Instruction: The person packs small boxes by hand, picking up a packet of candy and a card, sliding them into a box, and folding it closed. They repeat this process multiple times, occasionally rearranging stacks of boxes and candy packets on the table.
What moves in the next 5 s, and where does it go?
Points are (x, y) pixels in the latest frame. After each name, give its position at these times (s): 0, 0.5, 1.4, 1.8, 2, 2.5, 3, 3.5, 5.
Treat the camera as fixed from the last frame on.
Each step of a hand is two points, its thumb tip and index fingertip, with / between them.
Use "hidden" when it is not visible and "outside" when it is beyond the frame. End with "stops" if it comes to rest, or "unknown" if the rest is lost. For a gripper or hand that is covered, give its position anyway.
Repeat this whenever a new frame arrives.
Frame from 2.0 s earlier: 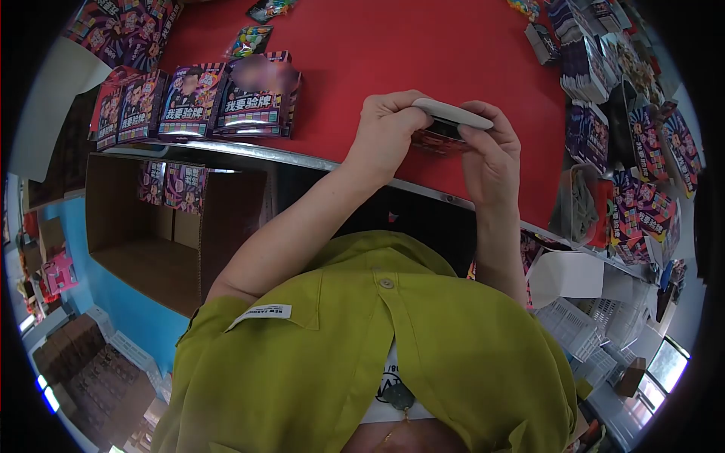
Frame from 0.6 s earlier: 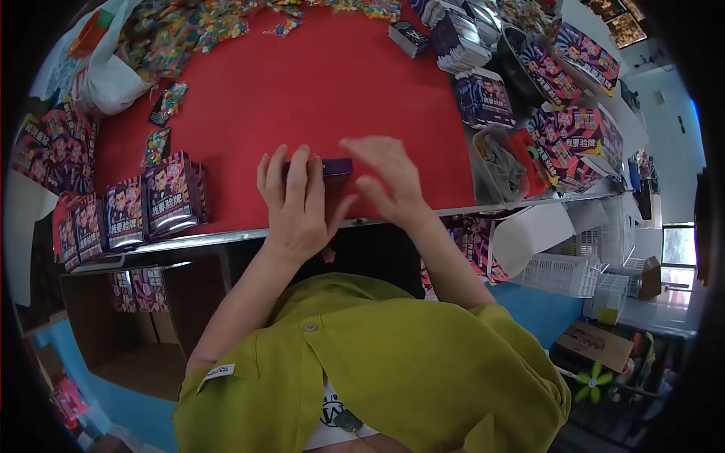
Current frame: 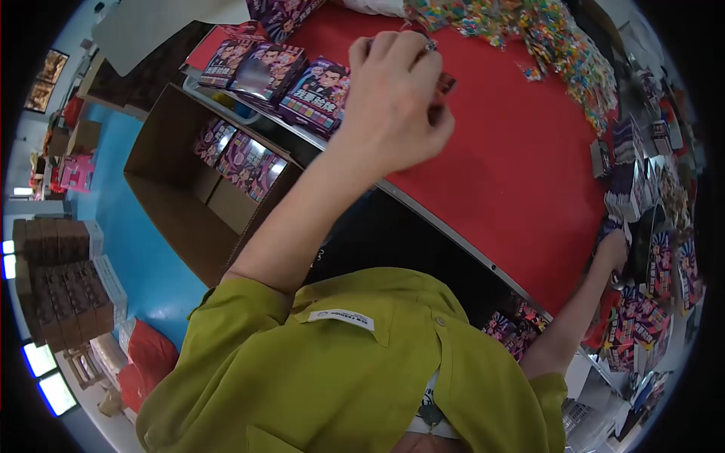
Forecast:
small purple printed box: (431, 77) (303, 43) (268, 69) stops
small purple printed box: hidden hidden (568, 177) (485, 211) (479, 224) (481, 248) (496, 229) (482, 243) (522, 208)
left hand: (436, 103)/(439, 69) (320, 59)/(314, 23) (497, 159)/(485, 93) (513, 214)/(520, 206) (509, 224)/(518, 225) (502, 256)/(506, 240) (512, 211)/(507, 198) (493, 199)/(487, 197) (513, 216)/(532, 196)
right hand: (616, 234)/(615, 238) (630, 243)/(631, 248) (570, 214)/(583, 202) (516, 217)/(526, 176) (515, 223)/(517, 181) (519, 203)/(520, 188) (535, 220)/(540, 206) (518, 229)/(519, 217) (527, 220)/(533, 204)

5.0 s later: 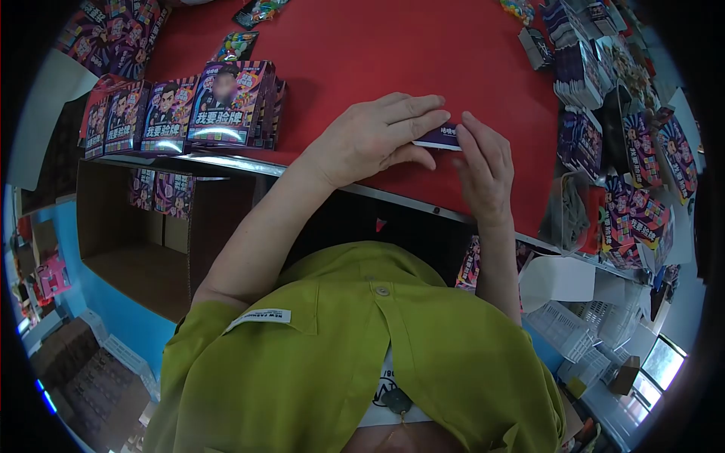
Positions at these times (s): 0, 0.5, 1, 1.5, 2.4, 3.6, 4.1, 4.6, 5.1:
small purple printed box: (439, 136) (445, 133) (438, 134) (375, 146) (357, 157) (363, 142) (376, 139) (395, 126) (408, 147)
candy packet with black card: (236, 48) (236, 48) (236, 48) (236, 48) (349, 72) (400, 48) (397, 78) hidden hidden
left hand: (430, 150)/(446, 118) (437, 140)/(441, 121) (421, 124)/(420, 87) (381, 172)/(389, 146) (353, 183)/(373, 137) (363, 133)/(377, 115) (378, 158)/(401, 122) (385, 125)/(392, 88) (381, 143)/(403, 129)
right hand: (454, 146)/(454, 127) (456, 147)/(457, 131) (464, 152)/(466, 137) (445, 117)/(436, 84) (347, 74)/(329, 49) (420, 22)/(418, 11) (391, 83)/(383, 53) (406, 136)/(401, 127) (443, 150)/(428, 127)

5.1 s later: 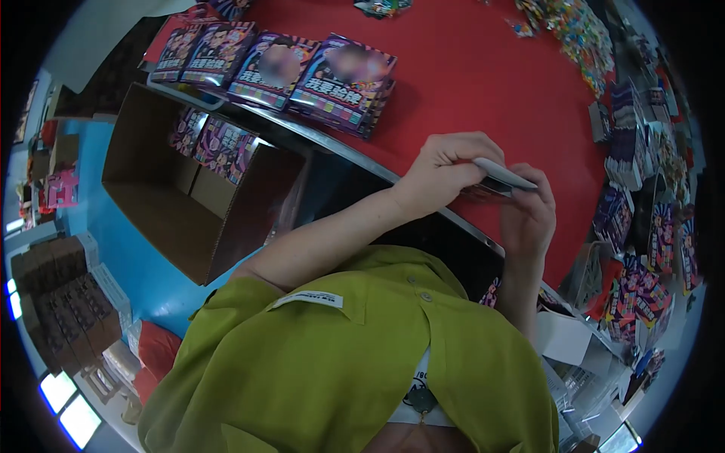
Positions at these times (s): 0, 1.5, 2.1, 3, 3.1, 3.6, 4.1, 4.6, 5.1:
small purple printed box: (494, 181) (475, 191) (275, 55) (264, 60) stops
small purple printed box: hidden hidden hidden hidden hidden hidden (452, 157) (456, 193) (473, 180)
left hand: (480, 171)/(502, 166) (472, 185)/(480, 173) (288, 150)/(230, 125) (276, 131)/(254, 111) (274, 136)/(249, 116) (268, 117)/(248, 103) (478, 187)/(447, 102) (481, 203)/(484, 177) (475, 155)/(466, 117)
right hand: (520, 193)/(515, 171) (498, 201)/(502, 189) (297, 18)/(312, 16) (621, 209)/(622, 216) (620, 208)/(617, 213) (644, 209)/(642, 216) (451, 203)/(456, 182) (497, 164)/(509, 135) (515, 174)/(516, 160)

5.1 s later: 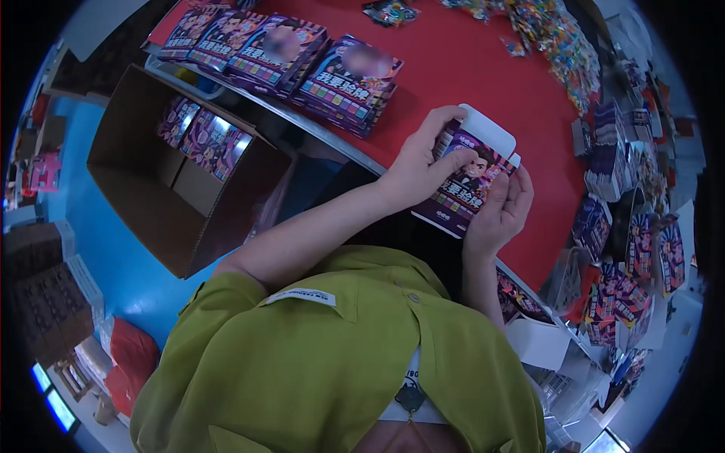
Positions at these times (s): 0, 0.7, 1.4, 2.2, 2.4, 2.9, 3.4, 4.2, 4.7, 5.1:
small purple printed box: (467, 179) (454, 213) (491, 190) (488, 192) (492, 194) (456, 163) (430, 171) (419, 182) (419, 183) (460, 214)
candy packet with black card: (390, 12) (390, 12) (390, 12) (390, 12) (390, 12) (390, 12) (385, 8) (457, 182) (498, 181) (506, 162)
left hand: (470, 156)/(464, 121) (465, 165)/(472, 153) (483, 168)/(496, 162) (482, 188)/(487, 177) (474, 190)/(485, 179) (461, 154)/(475, 152) (431, 197)/(445, 172) (436, 200)/(436, 179) (431, 191)/(436, 174) (472, 218)/(478, 211)
right hand: (505, 176)/(506, 164) (473, 217)/(481, 202) (507, 205)/(508, 184) (498, 205)/(505, 197) (495, 206)/(498, 195) (490, 211)/(488, 197) (376, 20)/(377, 3) (466, 184)/(484, 165) (517, 174)/(521, 158) (516, 151)/(522, 134)

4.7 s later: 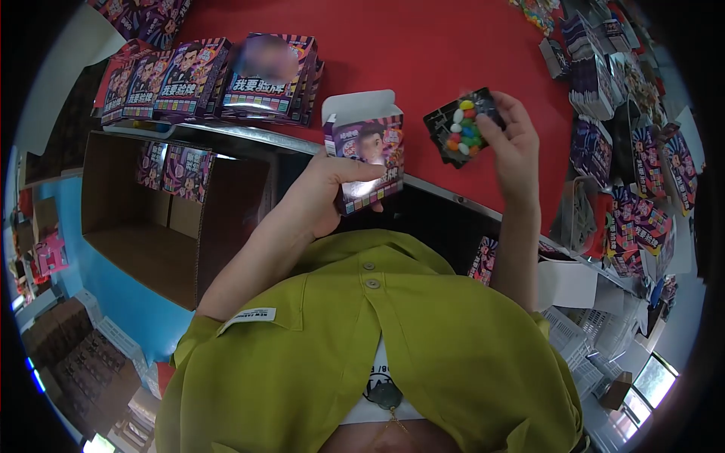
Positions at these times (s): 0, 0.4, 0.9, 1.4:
small purple printed box: (366, 157) (421, 177) (433, 133) (460, 130)
candy packet with black card: (463, 127) (465, 107) (469, 95) hidden
left hand: (379, 163)/(385, 141) (433, 180)/(446, 168) (447, 157)/(452, 122) (455, 164)/(473, 125)
right hand: (480, 114)/(482, 94) (465, 88)/(469, 67) (474, 94)/(477, 71) (492, 140)/(485, 116)

